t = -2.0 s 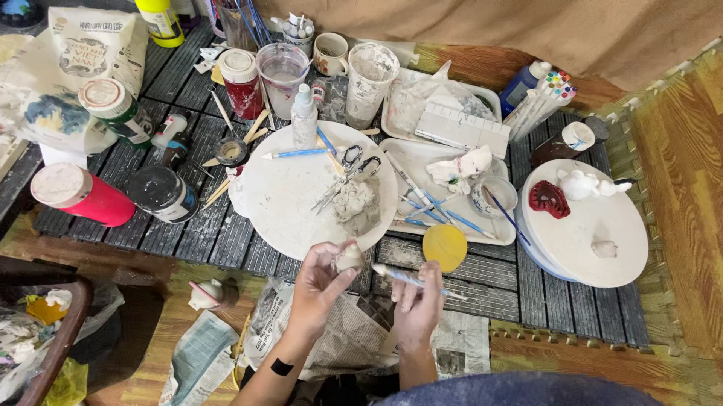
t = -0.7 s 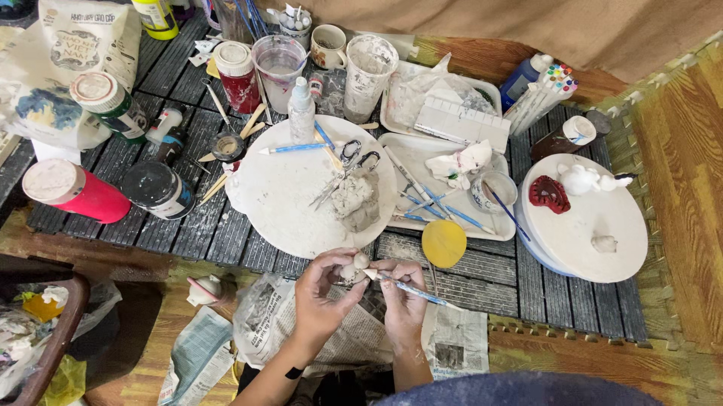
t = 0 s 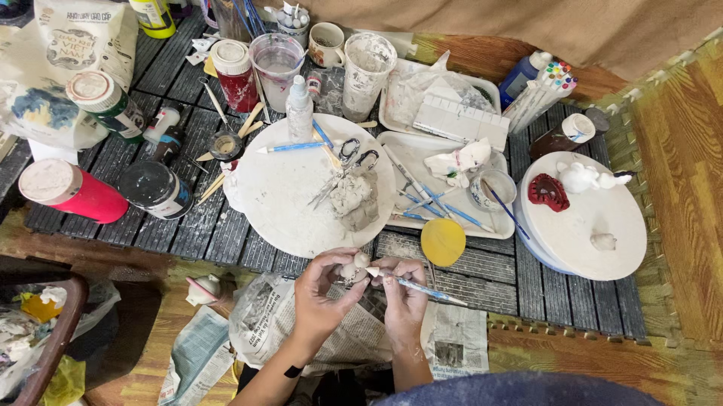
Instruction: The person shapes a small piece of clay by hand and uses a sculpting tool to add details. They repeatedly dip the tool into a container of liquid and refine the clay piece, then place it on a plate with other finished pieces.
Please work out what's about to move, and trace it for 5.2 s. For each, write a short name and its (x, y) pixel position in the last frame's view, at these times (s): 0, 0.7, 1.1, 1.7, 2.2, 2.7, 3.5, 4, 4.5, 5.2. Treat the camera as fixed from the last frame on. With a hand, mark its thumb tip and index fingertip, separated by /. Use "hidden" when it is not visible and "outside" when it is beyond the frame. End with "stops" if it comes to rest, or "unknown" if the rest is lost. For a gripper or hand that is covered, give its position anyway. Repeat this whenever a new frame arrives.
small gray clay figurine: (355, 268) (356, 267) (360, 270) (353, 267) (347, 263) (310, 246) (313, 250) (330, 256) (341, 261) (341, 263)
blue sculpting tool with white tips: (415, 286) (418, 284) (420, 283) (418, 294) (423, 287) (406, 221) (402, 215) (397, 272) (402, 283) (405, 278)
left hand: (364, 283)/(351, 259) (367, 285)/(351, 259) (368, 289)/(355, 261) (355, 280)/(351, 252) (337, 266)/(346, 247) (301, 250)/(310, 233) (303, 255)/(314, 237) (318, 259)/(333, 239) (334, 268)/(342, 245) (334, 269)/(343, 247)
right hand: (386, 276)/(394, 274) (389, 272)/(397, 271) (392, 270)/(400, 268) (391, 278)/(403, 279) (397, 272)/(406, 273) (379, 211)/(385, 215) (380, 207)/(385, 209) (370, 267)/(374, 267) (370, 274)/(377, 270) (375, 271)/(382, 266)

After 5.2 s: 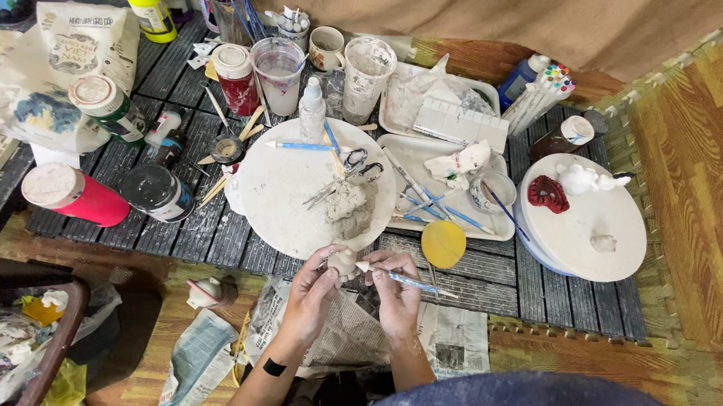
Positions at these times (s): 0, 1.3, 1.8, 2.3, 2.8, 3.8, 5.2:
small gray clay figurine: (342, 264) (345, 267) (348, 267) (347, 266) (348, 267) (351, 267) (355, 270)
blue sculpting tool with white tips: (406, 280) (409, 291) (413, 287) (411, 291) (411, 290) (416, 294) (427, 243)
left hand: (335, 270)/(344, 248) (348, 282)/(345, 253) (348, 279)/(348, 252) (351, 280)/(345, 253) (352, 281)/(346, 254) (355, 283)/(348, 255) (358, 288)/(353, 257)
right hand: (376, 273)/(383, 268) (380, 279)/(387, 275) (382, 272)/(390, 269) (382, 277)/(390, 274) (382, 275)/(389, 273) (384, 276)/(391, 275) (375, 274)/(400, 272)

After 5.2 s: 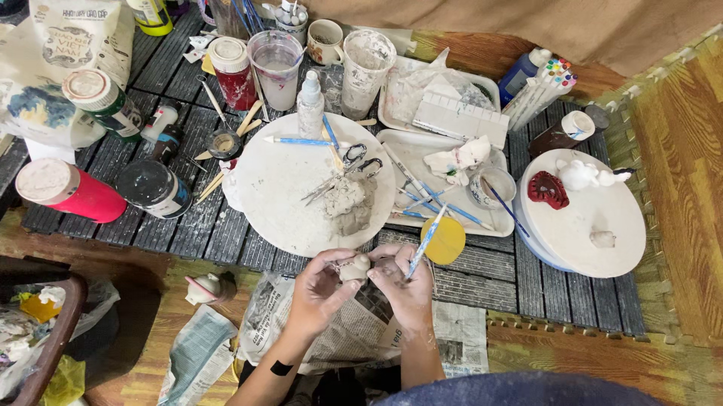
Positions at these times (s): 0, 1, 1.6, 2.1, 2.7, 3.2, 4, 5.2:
small gray clay figurine: (354, 268) (330, 262) (317, 260) (300, 258) (301, 259) (333, 261) (342, 267) (321, 265)
blue sculpting tool with white tips: (426, 240) (380, 172) (396, 168) (414, 197) (440, 234) (412, 279) (407, 278) (413, 281)
left hand: (357, 286)/(351, 255) (312, 256)/(341, 253) (301, 252)/(329, 248) (283, 253)/(312, 246) (283, 251)/(310, 244) (334, 274)/(331, 245) (345, 283)/(339, 255) (317, 254)/(335, 265)
right hand: (373, 272)/(398, 270) (349, 204)/(362, 175) (371, 194)/(364, 183) (383, 196)/(388, 192) (408, 209)/(416, 210) (380, 269)/(384, 266) (372, 272)/(379, 268) (373, 275)/(380, 269)

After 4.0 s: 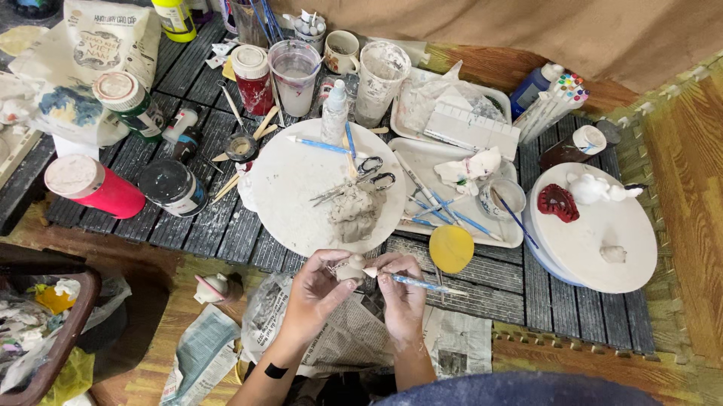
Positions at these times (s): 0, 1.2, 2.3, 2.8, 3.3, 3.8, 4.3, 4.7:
small gray clay figurine: (350, 268) (330, 265) (333, 268) (331, 269) (281, 246) (291, 244) (307, 228) (302, 224)
blue sculpting tool with white tips: (413, 282) (419, 286) (398, 290) (428, 269) (390, 149) (318, 173) stops
left hand: (353, 284)/(348, 256) (327, 254)/(344, 266) (324, 255)/(355, 260) (321, 256)/(351, 255) (282, 257)/(264, 231) (288, 253)/(285, 235) (302, 233)/(302, 218) (297, 229)/(297, 213)
right hand: (380, 274)/(386, 271) (381, 277)/(388, 272) (360, 281)/(368, 275) (393, 254)/(391, 254) (385, 177)/(393, 170) (431, 174)/(436, 167) (450, 253)/(448, 251) (441, 218)/(440, 213)

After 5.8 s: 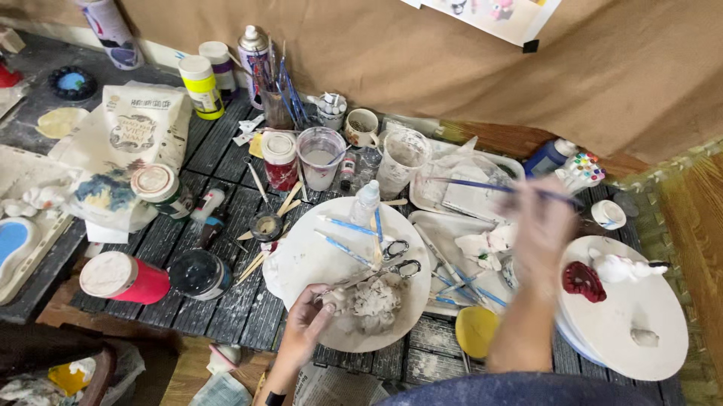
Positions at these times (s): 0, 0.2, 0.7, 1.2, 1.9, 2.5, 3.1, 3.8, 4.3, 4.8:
small gray clay figurine: (334, 300) (334, 298) (332, 298) (332, 296) (332, 300) (382, 351) (388, 359) stops
thin blue paintbrush: (503, 188) (359, 128) (342, 128) (334, 155) (384, 145) (471, 373) outside (460, 393) (461, 398) outside
left hand: (332, 307)/(332, 290) (333, 307)/(333, 290) (331, 305)/(331, 289) (331, 305)/(330, 289) (330, 307)/(331, 292) (375, 355)/(381, 330) (379, 364)/(389, 344) (381, 370)/(385, 342) (390, 374)/(384, 344) (398, 374)/(379, 352)
right hand: (520, 185)/(518, 190) (359, 133)/(359, 131) (345, 125)/(347, 126) (336, 163)/(329, 156) (402, 136)/(406, 126) (494, 369)/(499, 358) outside/(483, 398) (482, 390)/(482, 383) (483, 399)/(486, 388) outside

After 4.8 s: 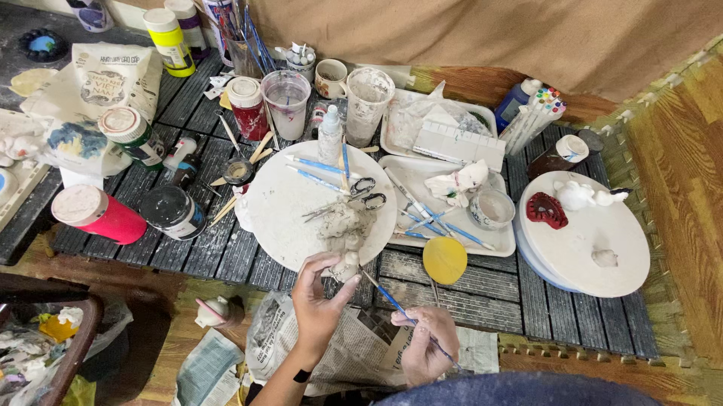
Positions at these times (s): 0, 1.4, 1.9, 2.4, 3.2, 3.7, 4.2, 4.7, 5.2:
thin blue paintbrush: (403, 311) (405, 305) (411, 299) (404, 305) (419, 305) (414, 312) (437, 298) (417, 306) (411, 304)
left hand: (357, 280)/(338, 260) (330, 266)/(348, 255) (323, 258)/(347, 263) (333, 259)/(356, 263) (342, 267)/(359, 259) (357, 274)/(352, 253) (353, 274)/(347, 250) (361, 278)/(350, 253) (355, 279)/(358, 266)
right hand: (423, 323)/(425, 310) (420, 311)/(429, 302) (431, 303)/(437, 299) (418, 310)/(421, 304) (438, 313)/(437, 301) (424, 320)/(425, 314) (460, 308)/(461, 298) (429, 313)/(429, 301) (421, 310)/(417, 303)

